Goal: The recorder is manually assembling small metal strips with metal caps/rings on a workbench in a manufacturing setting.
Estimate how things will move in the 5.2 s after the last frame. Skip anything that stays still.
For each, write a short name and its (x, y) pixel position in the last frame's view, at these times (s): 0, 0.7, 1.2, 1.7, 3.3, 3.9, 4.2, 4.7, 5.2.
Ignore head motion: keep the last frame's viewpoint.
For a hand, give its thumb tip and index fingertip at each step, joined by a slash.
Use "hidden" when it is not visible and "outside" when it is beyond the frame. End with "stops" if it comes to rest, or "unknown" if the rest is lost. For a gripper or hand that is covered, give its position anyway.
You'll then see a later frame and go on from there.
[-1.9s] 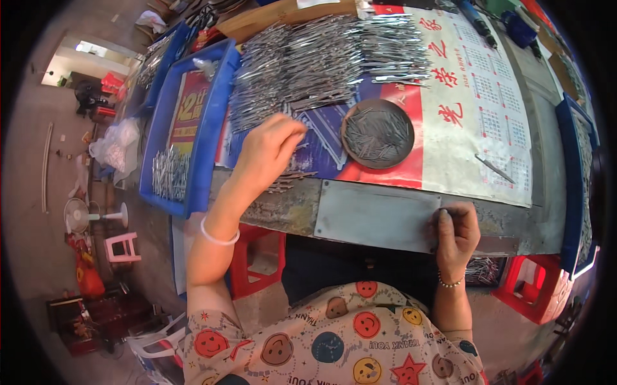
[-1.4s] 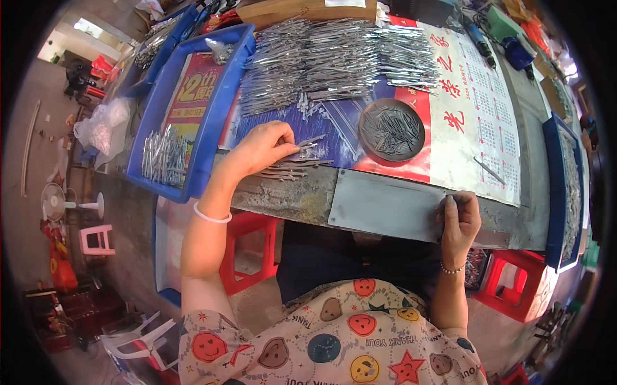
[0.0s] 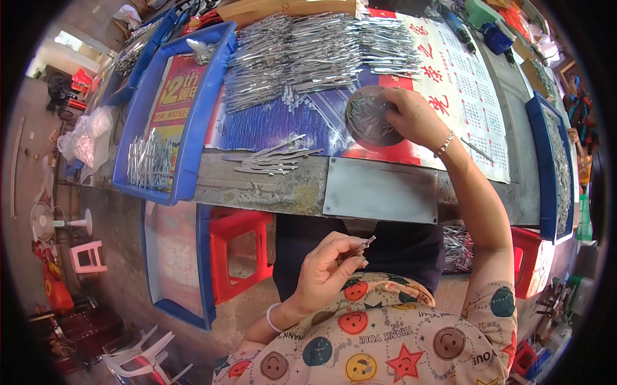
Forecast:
silver metal strip: (361, 246) (376, 240) (378, 243) (373, 251) (371, 238) (386, 222) (398, 182) (400, 61) hidden
small dark metal cap: hidden (389, 219) (390, 223) (383, 239) (383, 230) (398, 216) (411, 179) hidden hidden
left hand: (359, 260)/(363, 242) (373, 249)/(378, 241) (372, 251)/(379, 245) (369, 259)/(374, 255) (363, 245)/(365, 230) (378, 231)/(381, 215) (386, 190)/(392, 179) (396, 65)/(397, 60) (342, 81)/(345, 74)
right hand: (391, 113)/(382, 101) (396, 205)/(399, 209) (392, 212)/(397, 215) (389, 224)/(399, 227) (391, 219)/(397, 225) (407, 207)/(408, 214) (427, 202)/(425, 194) (422, 208)/(431, 202) (428, 204)/(434, 201)

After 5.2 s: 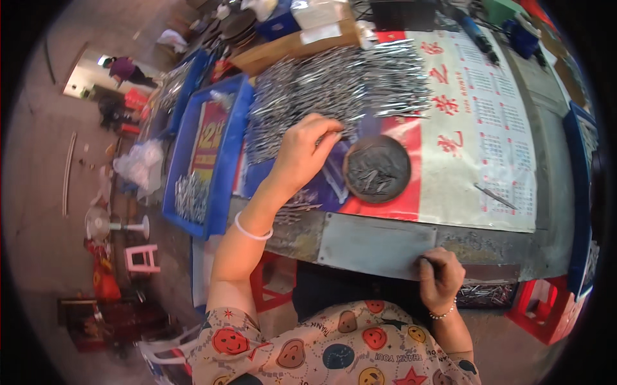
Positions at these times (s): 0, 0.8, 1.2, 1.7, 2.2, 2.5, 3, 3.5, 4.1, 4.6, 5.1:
silver metal strip: hidden (298, 186) (276, 229) (346, 305) (348, 299) (349, 293) (357, 294) (353, 297) (312, 278) hidden hidden
small dark metal cap: hidden hidden hidden hidden hidden hidden (365, 280) (354, 290) hidden hidden hidden
left hand: (334, 137)/(337, 129) (292, 189)/(285, 185) (275, 243)/(276, 236) (338, 312)/(343, 300) (342, 308)/(349, 294) (343, 303)/(348, 291) (350, 302)/(355, 294) (345, 303)/(352, 297) (315, 280)/(319, 278) (310, 275)/(313, 271) (304, 259)/(312, 263)
right hand: (421, 261)/(426, 260) (437, 247)/(438, 247) (412, 227)/(415, 221) (391, 163)/(387, 148) (391, 162)/(391, 151) (373, 209)/(372, 199) (367, 268)/(376, 270) (353, 278)/(365, 280) (321, 267)/(332, 258) (317, 259)/(327, 251) (318, 261)/(329, 260)

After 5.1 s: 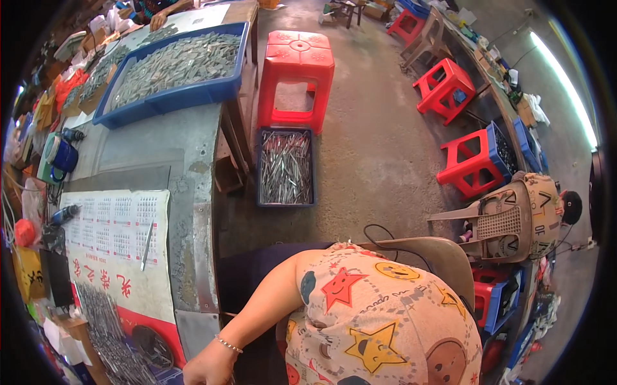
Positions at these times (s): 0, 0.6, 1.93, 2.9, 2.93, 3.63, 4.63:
silver metal strip: hidden outside (243, 377) (234, 374) (232, 373) (108, 323) hidden
left hand: outside outside (253, 378)/(239, 384) (244, 379)/(230, 381) (243, 379)/(229, 381) (111, 326)/(109, 327) outside
right hand: outside outside/(221, 380) (227, 366)/(232, 361) (220, 361)/(227, 358) (219, 361)/(227, 357) (199, 319)/(198, 316) (196, 313)/(197, 310)

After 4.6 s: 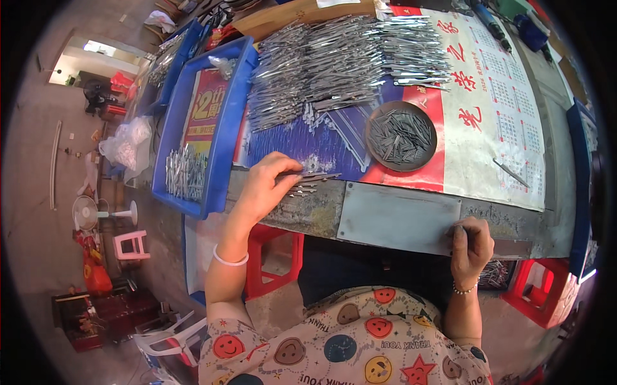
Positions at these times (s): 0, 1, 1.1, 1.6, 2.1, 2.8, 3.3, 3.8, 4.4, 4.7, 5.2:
silver metal strip: (301, 175) (282, 190) (299, 212) (345, 252) (359, 269) (370, 265) (373, 270) (380, 280) (380, 285) (380, 287) (383, 297)
small dark metal cap: hidden hidden hidden hidden hidden hidden hidden (391, 277) (388, 284) (386, 285) (389, 296)
left hand: (298, 178)/(298, 168) (279, 188)/(273, 185) (295, 216)/(290, 208) (336, 262)/(345, 247) (353, 282)/(366, 259) (359, 275)/(376, 259) (364, 278)/(378, 265) (374, 285)/(383, 277) (371, 288)/(382, 282) (372, 290)/(382, 285) (378, 300)/(382, 291)
right hand: (456, 228)/(459, 230) (450, 203)/(454, 200) (440, 181)/(443, 172) (415, 133)/(412, 120) (416, 130)/(409, 118) (412, 129)/(407, 114) (407, 201)/(413, 202) (399, 279)/(389, 277) (396, 287)/(401, 272) (398, 285)/(398, 273) (400, 295)/(404, 288)

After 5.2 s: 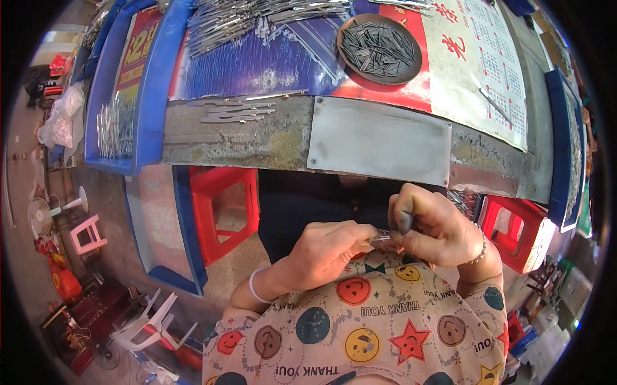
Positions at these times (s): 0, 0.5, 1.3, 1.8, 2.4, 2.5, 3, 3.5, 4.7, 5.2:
silver metal strip: (375, 240) (374, 235) (373, 218) (375, 220) (378, 200) (378, 163) outside hidden hidden hidden
small dark metal cap: (387, 238) (386, 232) (384, 214) (385, 215) (392, 195) (393, 158) hidden hidden hidden hidden
silver metal strip: hidden hidden hidden hidden hidden hidden hidden hidden (251, 53) (349, 215)
left hand: (369, 245)/(374, 232) (369, 243)/(374, 227) (360, 230)/(367, 206) (359, 229)/(367, 207) (365, 207)/(371, 189) (361, 170)/(373, 154) outside (322, 3)/outside (249, 62)/(245, 59) (338, 223)/(347, 209)
right hand: (400, 235)/(405, 225) (396, 231)/(400, 217) (392, 209)/(393, 209) (393, 208)/(393, 208) (422, 191)/(416, 183) (444, 176)/(437, 170) (429, 173)/(440, 170) (431, 173)/(439, 169) (432, 152)/(436, 151) (398, 56)/(398, 41)

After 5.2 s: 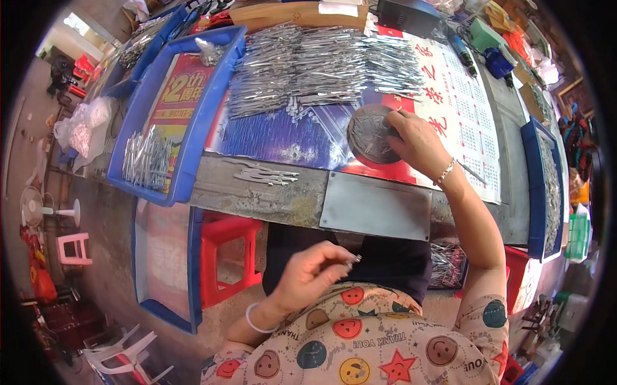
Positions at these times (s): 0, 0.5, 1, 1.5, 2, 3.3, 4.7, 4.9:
silver metal strip: (351, 262) (362, 266) (367, 254) (372, 247) (373, 253) (368, 256) (393, 237) (398, 234)
small dark metal cap: hidden hidden hidden (384, 236) (385, 244) (378, 252) (401, 235) (405, 231)
left hand: (342, 268)/(350, 257) (356, 274)/(361, 262) (361, 264)/(367, 251) (367, 258)/(371, 246) (365, 262)/(370, 252) (358, 262)/(363, 253) (378, 249)/(389, 232) (383, 240)/(396, 227)
right hand: (394, 139)/(395, 127) (392, 134)/(396, 127) (403, 161)/(393, 139) (397, 218)/(395, 216) (390, 232)/(394, 236) (385, 244)/(388, 249) (407, 229)/(407, 235) (413, 226)/(412, 230)

